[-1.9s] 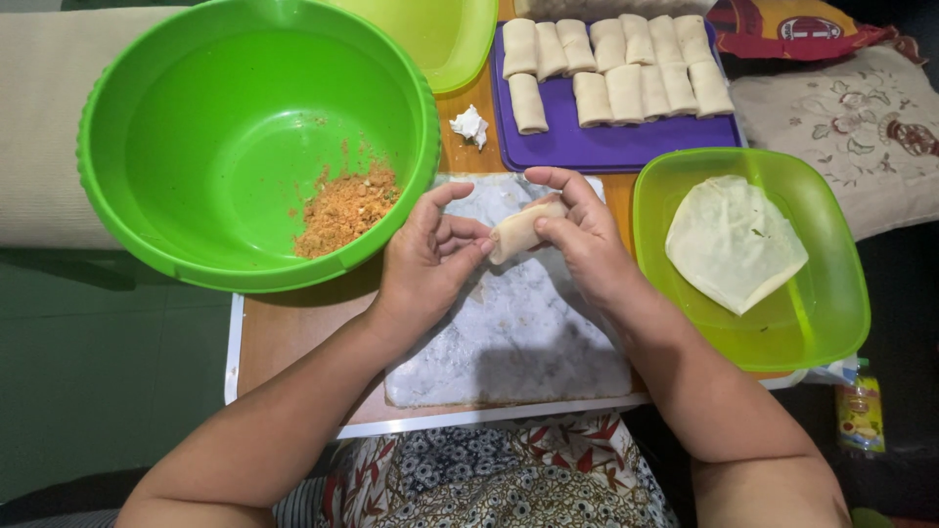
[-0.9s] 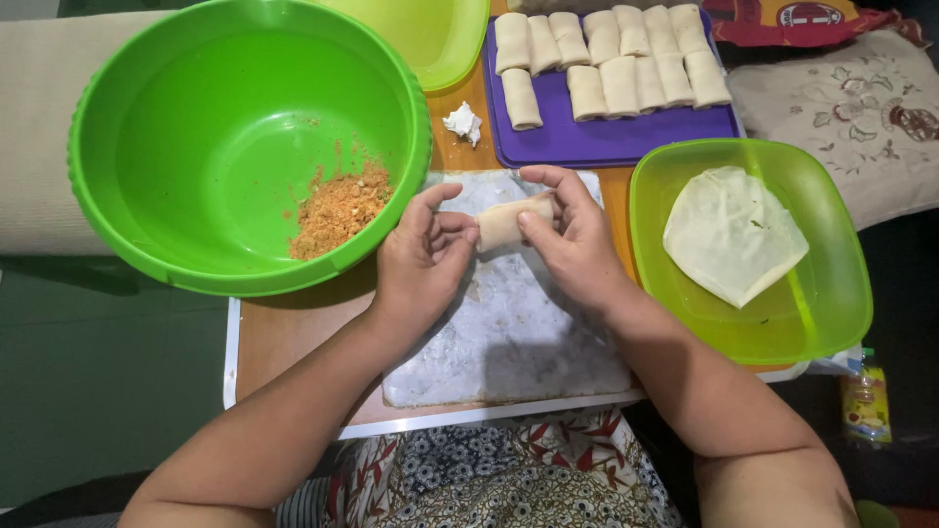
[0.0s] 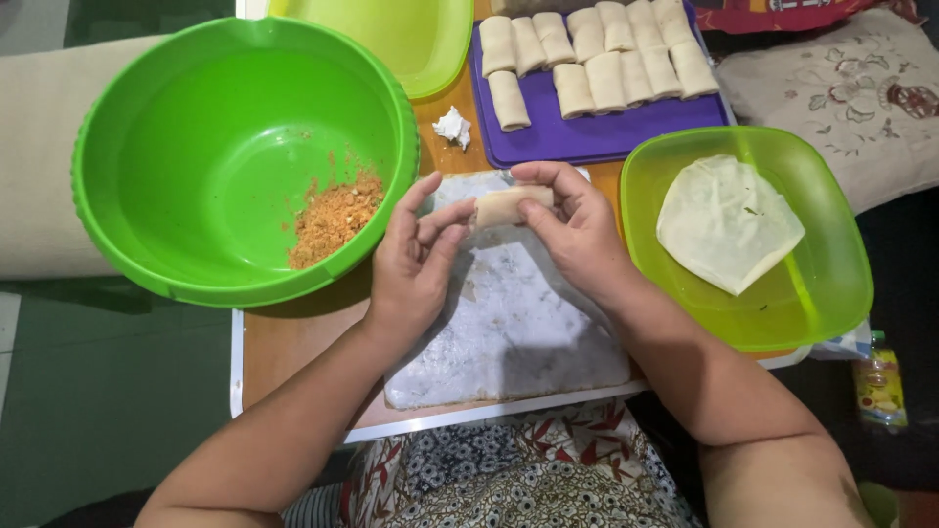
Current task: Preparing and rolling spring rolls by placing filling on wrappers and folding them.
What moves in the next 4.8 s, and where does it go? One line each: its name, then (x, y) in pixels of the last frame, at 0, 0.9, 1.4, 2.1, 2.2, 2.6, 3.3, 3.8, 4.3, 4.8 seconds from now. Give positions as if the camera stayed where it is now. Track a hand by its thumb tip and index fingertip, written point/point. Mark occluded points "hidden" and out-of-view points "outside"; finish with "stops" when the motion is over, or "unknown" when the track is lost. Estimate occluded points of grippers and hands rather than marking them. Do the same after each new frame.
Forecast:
pale wrapped spring roll: (511, 205) (482, 227) (478, 231) (490, 231) (487, 240) (522, 186) (564, 94) (556, 94) (547, 100) (540, 102)
left hand: (460, 235)/(437, 181) (465, 240)/(463, 204) (466, 249)/(442, 187) (464, 239)/(470, 216) (467, 245)/(472, 221) (466, 263)/(436, 200) (472, 281)/(478, 241) (467, 277)/(480, 243) (469, 277)/(479, 238) (473, 277)/(483, 236)
right hand: (522, 206)/(519, 170) (496, 227)/(482, 209) (495, 233)/(478, 213) (494, 241)/(490, 187) (488, 242)/(485, 202) (546, 175)/(543, 154) (571, 85)/(591, 51) (570, 87)/(585, 56) (564, 86)/(563, 83) (567, 82)/(552, 79)

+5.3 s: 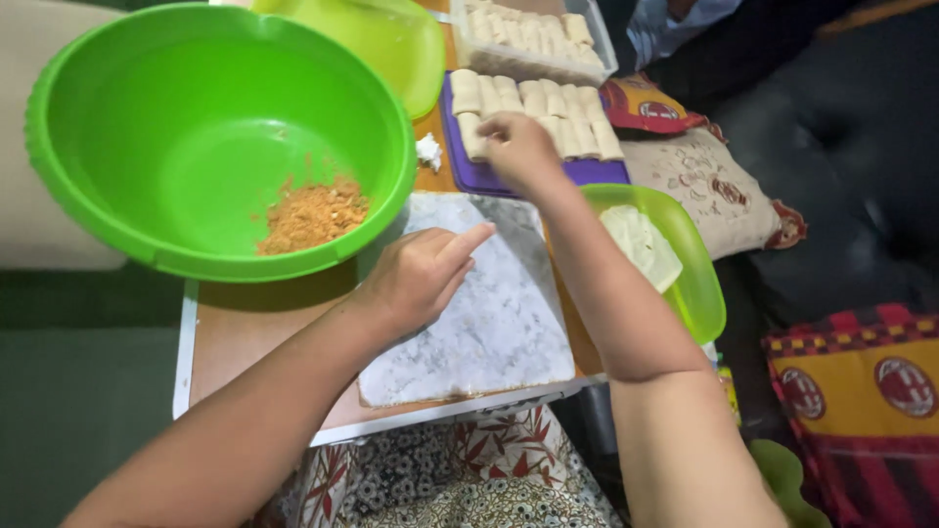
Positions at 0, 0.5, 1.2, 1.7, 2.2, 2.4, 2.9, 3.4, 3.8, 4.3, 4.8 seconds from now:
pale wrapped spring roll: (500, 135) (530, 140) stops
pale wrapped spring roll: (606, 139) (606, 137) (606, 135) (616, 114) (479, 265) (491, 280) stops
left hand: (469, 267)/(491, 228) (485, 265)/(499, 227) (493, 250)/(514, 214) (494, 256)/(516, 220) (444, 236)/(454, 203) (455, 263)/(469, 242) (463, 286)/(470, 265) (469, 292)/(473, 277) (474, 283)/(473, 277) (477, 273)/(475, 269) (475, 265)/(476, 256)
right hand: (494, 142)/(481, 134) (562, 132)/(559, 122) (614, 129)/(625, 142) (608, 116)/(623, 114) (484, 275)/(481, 215) (499, 298)/(499, 225) (512, 289)/(513, 270) (509, 288)/(509, 274) (507, 277)/(513, 265) (510, 282)/(513, 272) (512, 291)/(510, 273)

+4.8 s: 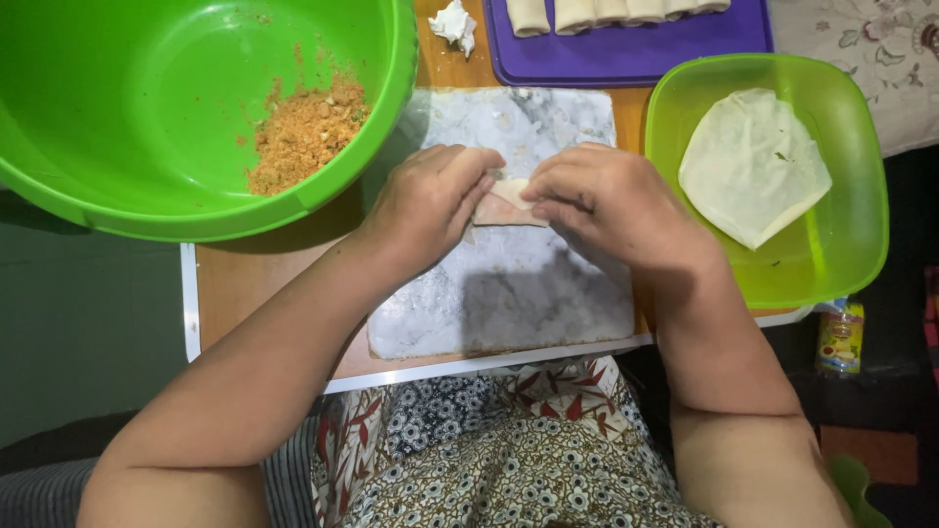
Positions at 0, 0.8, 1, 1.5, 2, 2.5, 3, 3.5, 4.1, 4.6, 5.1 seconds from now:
pale wrapped spring roll: (509, 204) (515, 203) (516, 203) (506, 203) (506, 201) (507, 203) (504, 201) (504, 220) (504, 226) (490, 210) (483, 196)
left hand: (490, 182)/(491, 170) (501, 197)/(495, 188) (505, 193)/(499, 187) (494, 183)/(485, 177) (488, 176)/(482, 173) (488, 177)/(487, 172) (482, 191)/(489, 160) (482, 211)/(504, 176) (488, 215)/(510, 173) (473, 185)/(487, 145) (475, 171)/(485, 133)
right hand: (534, 217)/(533, 194) (535, 221)/(534, 195) (530, 228)/(532, 185) (525, 195)/(523, 176) (529, 186)/(518, 160) (535, 212)/(509, 146) (536, 185)/(527, 133) (538, 213)/(515, 147) (543, 204)/(524, 137) (518, 184)/(521, 143) (484, 260)/(487, 249)

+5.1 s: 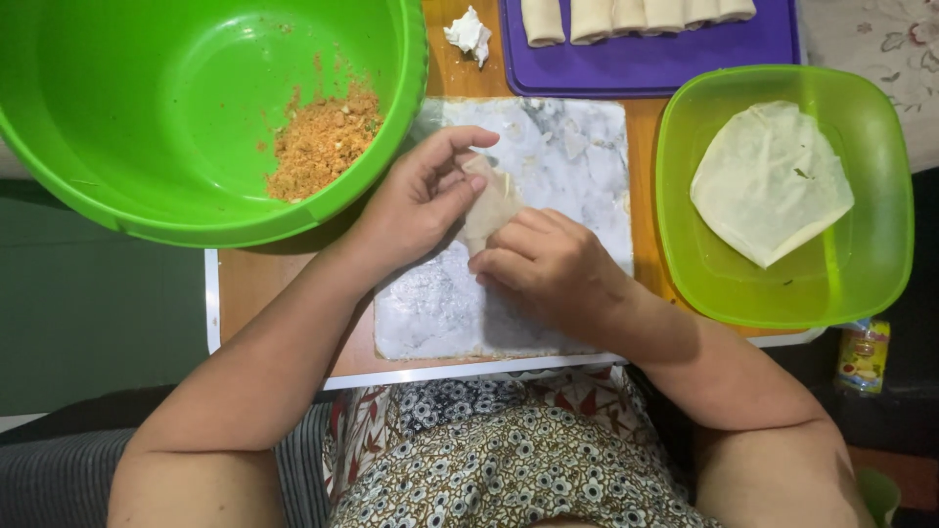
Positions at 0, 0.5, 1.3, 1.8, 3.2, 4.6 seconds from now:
pale wrapped spring roll: (490, 213) (500, 224) (505, 222) (506, 211) (506, 219) (512, 225)
left hand: (484, 186)/(495, 147) (484, 186)/(495, 150) (490, 185)/(493, 146) (477, 157)/(479, 130) (486, 282)/(476, 263) (493, 298)/(499, 260)
right hand: (487, 277)/(489, 267) (524, 218)/(522, 204) (535, 175)/(533, 160) (533, 158)/(532, 136) (500, 211)/(498, 203) (533, 218)/(511, 211)

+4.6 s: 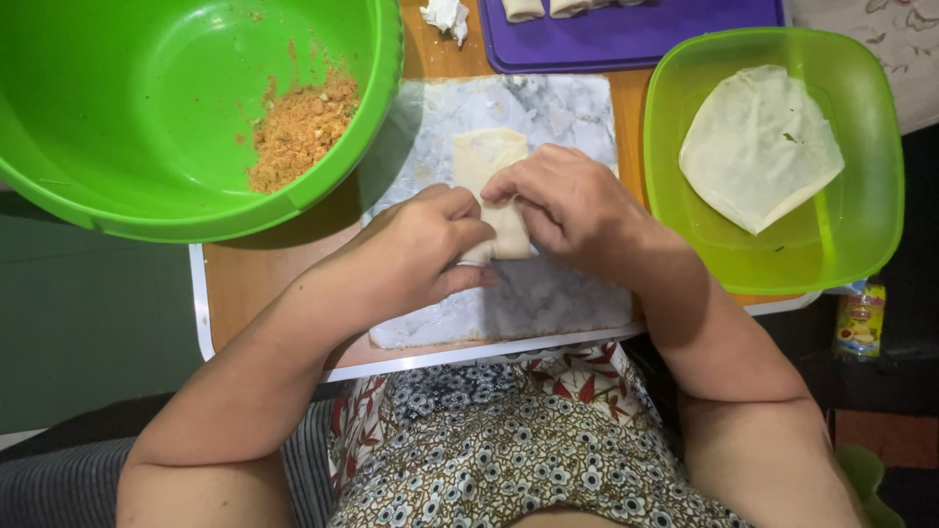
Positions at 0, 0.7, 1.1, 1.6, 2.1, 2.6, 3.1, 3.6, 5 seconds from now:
pale wrapped spring roll: (497, 210) (494, 208) (491, 195) (492, 191) (495, 186) (485, 185) (487, 174) (490, 179) (483, 209)
left hand: (482, 286)/(487, 246) (473, 265)/(485, 238) (474, 232)/(477, 200) (469, 201)/(479, 176) (473, 191)/(471, 176) (457, 221)/(470, 202) (473, 215)/(476, 176) (470, 203)/(480, 174) (464, 205)/(462, 199)
right hand: (520, 200)/(495, 194) (506, 250)/(486, 199) (513, 218)/(498, 166) (508, 192)/(498, 166) (525, 178)/(516, 167) (506, 215)/(494, 194) (502, 194)/(495, 168) (499, 213)/(497, 172) (499, 217)/(503, 187)

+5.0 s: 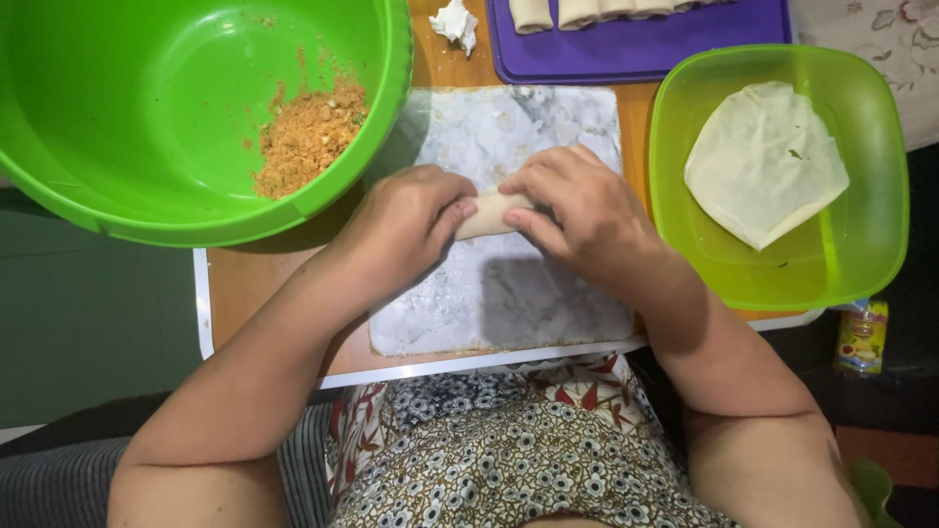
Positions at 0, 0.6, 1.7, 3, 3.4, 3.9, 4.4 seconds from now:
pale wrapped spring roll: (491, 214) (465, 211) (496, 203) (493, 206) (487, 204) (489, 185) (464, 186)
left hand: (473, 210)/(471, 204) (437, 165)/(445, 142) (458, 182)/(468, 130) (461, 174)/(467, 108) (470, 240)/(475, 191) (469, 189)/(469, 169) (428, 157)/(442, 116)
right hand: (508, 222)/(512, 192) (462, 248)/(461, 164) (542, 184)/(511, 111) (514, 203)/(509, 138) (519, 226)/(505, 185) (516, 177)/(507, 134) (469, 227)/(465, 143)

